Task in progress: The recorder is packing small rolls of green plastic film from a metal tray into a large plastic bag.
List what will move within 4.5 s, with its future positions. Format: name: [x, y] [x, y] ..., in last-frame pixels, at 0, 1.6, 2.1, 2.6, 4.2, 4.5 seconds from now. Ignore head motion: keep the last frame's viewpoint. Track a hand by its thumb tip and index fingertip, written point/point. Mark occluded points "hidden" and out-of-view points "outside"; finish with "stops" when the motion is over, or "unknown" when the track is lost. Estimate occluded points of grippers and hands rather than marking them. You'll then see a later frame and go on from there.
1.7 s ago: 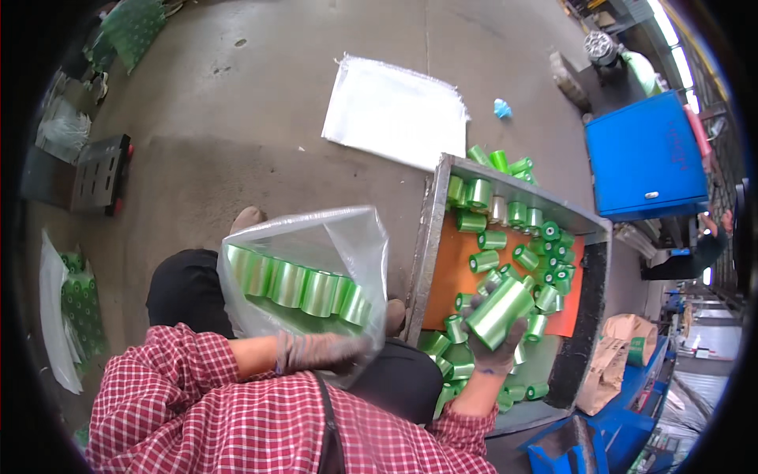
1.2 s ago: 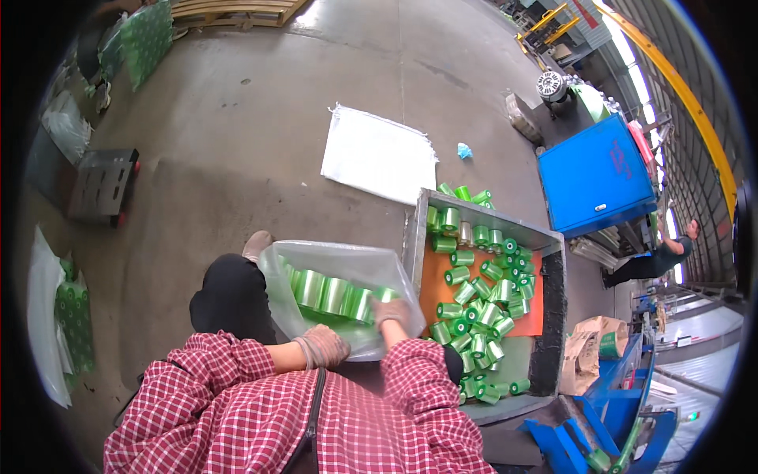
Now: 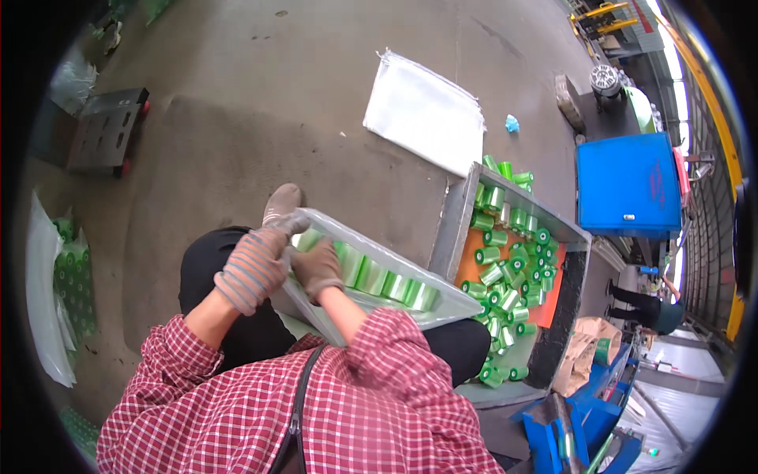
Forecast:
large translucent plastic bag: [370, 282] [368, 281] [368, 281] [345, 274] [374, 265] [334, 268]
green film roll: hidden [516, 321] [371, 266] hidden hidden hidden
green film roll: hidden hidden [506, 349] [341, 264] hidden hidden
left hand: [280, 252]/[302, 228] [530, 334]/[523, 303] [401, 275]/[379, 243] [353, 325]/[362, 317] [306, 231]/[310, 199] [289, 192]/[302, 154]
right hand: [288, 251]/[317, 244] [432, 304]/[433, 321] [524, 354]/[513, 326] [353, 264]/[367, 258] [322, 249]/[336, 248] [496, 240]/[491, 247]

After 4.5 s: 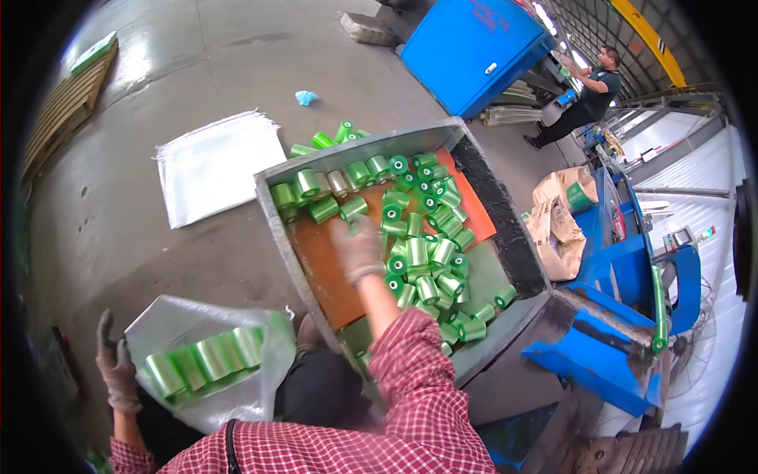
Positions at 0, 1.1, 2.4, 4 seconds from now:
large translucent plastic bag: [211, 359] [211, 359] [211, 359] [196, 345]
left hand: [120, 341]/[106, 312] [267, 199]/[248, 202] [177, 366]/[183, 354] [119, 350]/[115, 341]
right hand: [336, 225]/[344, 232] [406, 231]/[429, 231] [321, 260]/[344, 257] [326, 295]/[325, 288]

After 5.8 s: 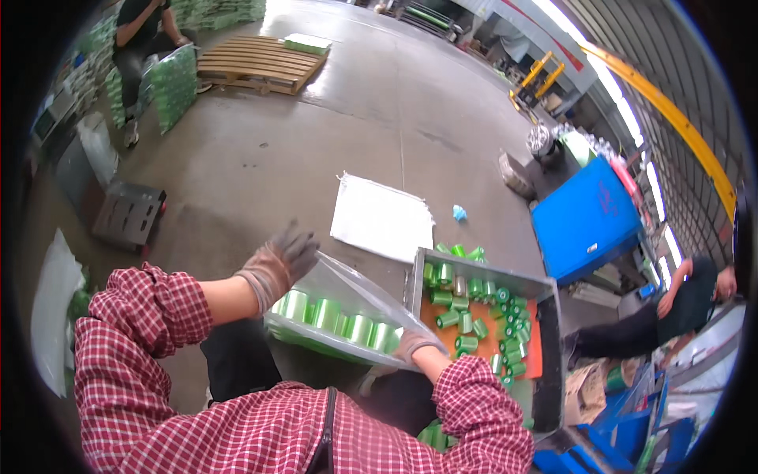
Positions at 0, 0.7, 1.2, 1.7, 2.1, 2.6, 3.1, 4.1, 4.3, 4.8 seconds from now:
large translucent plastic bag: [343, 314] [303, 329] [354, 321] [339, 311] [347, 320] [352, 312] [399, 334] [341, 319] [327, 336] [327, 336]
green film roll: hidden hidden [456, 371] [364, 322] [384, 335] hidden hidden hidden hidden hidden
left hand: [283, 283]/[308, 258] [229, 265]/[242, 241] [347, 285]/[370, 251] [311, 376]/[311, 364] [330, 355]/[325, 321] [311, 331]/[308, 323] [481, 338]/[469, 315] [334, 374]/[341, 367] [339, 298]/[344, 297] [460, 317]/[451, 293]
right hand: [384, 354]/[399, 324] [465, 336]/[464, 344] [465, 376]/[452, 369] [346, 311]/[379, 316] [392, 318]/[413, 311] [452, 367]/[459, 367] [443, 375]/[446, 364] [299, 303]/[322, 305] [428, 304]/[432, 300] [429, 333]/[428, 328]

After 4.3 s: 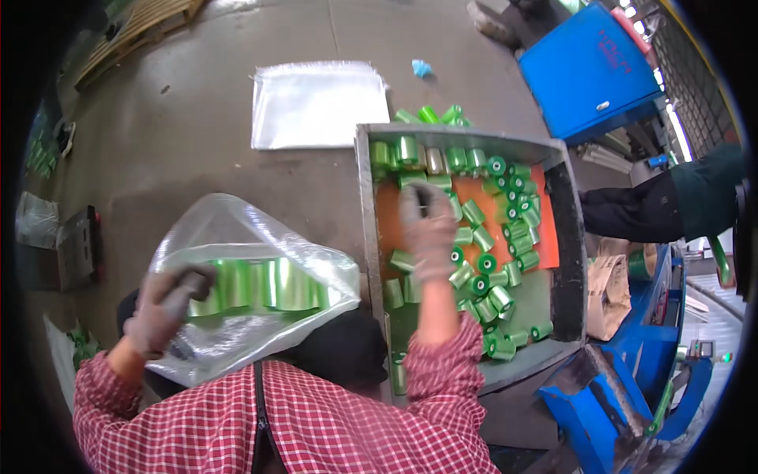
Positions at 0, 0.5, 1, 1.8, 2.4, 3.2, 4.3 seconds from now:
large translucent plastic bag: [251, 288] [251, 288] [251, 288] [242, 272] [331, 278] [331, 278] [241, 279]
green film roll: hidden [410, 240] [242, 288] hidden hidden hidden hidden
green film roll: hidden hidden [450, 319] [236, 272] hidden hidden hidden
green film roll: [455, 256] [455, 256] [455, 256] [456, 260] [457, 262] [176, 136] hidden
left hand: [206, 284]/[219, 274] [433, 237]/[419, 194] [272, 277]/[248, 259] [202, 375]/[193, 345] [374, 211]/[403, 148] [213, 113]/[212, 91] [187, 297]/[170, 268]
right hand: [385, 219]/[393, 210] [410, 245]/[409, 234] [462, 321]/[457, 298] [237, 271]/[247, 254] [444, 266]/[466, 253] [451, 256]/[455, 264] [430, 240]/[439, 212]

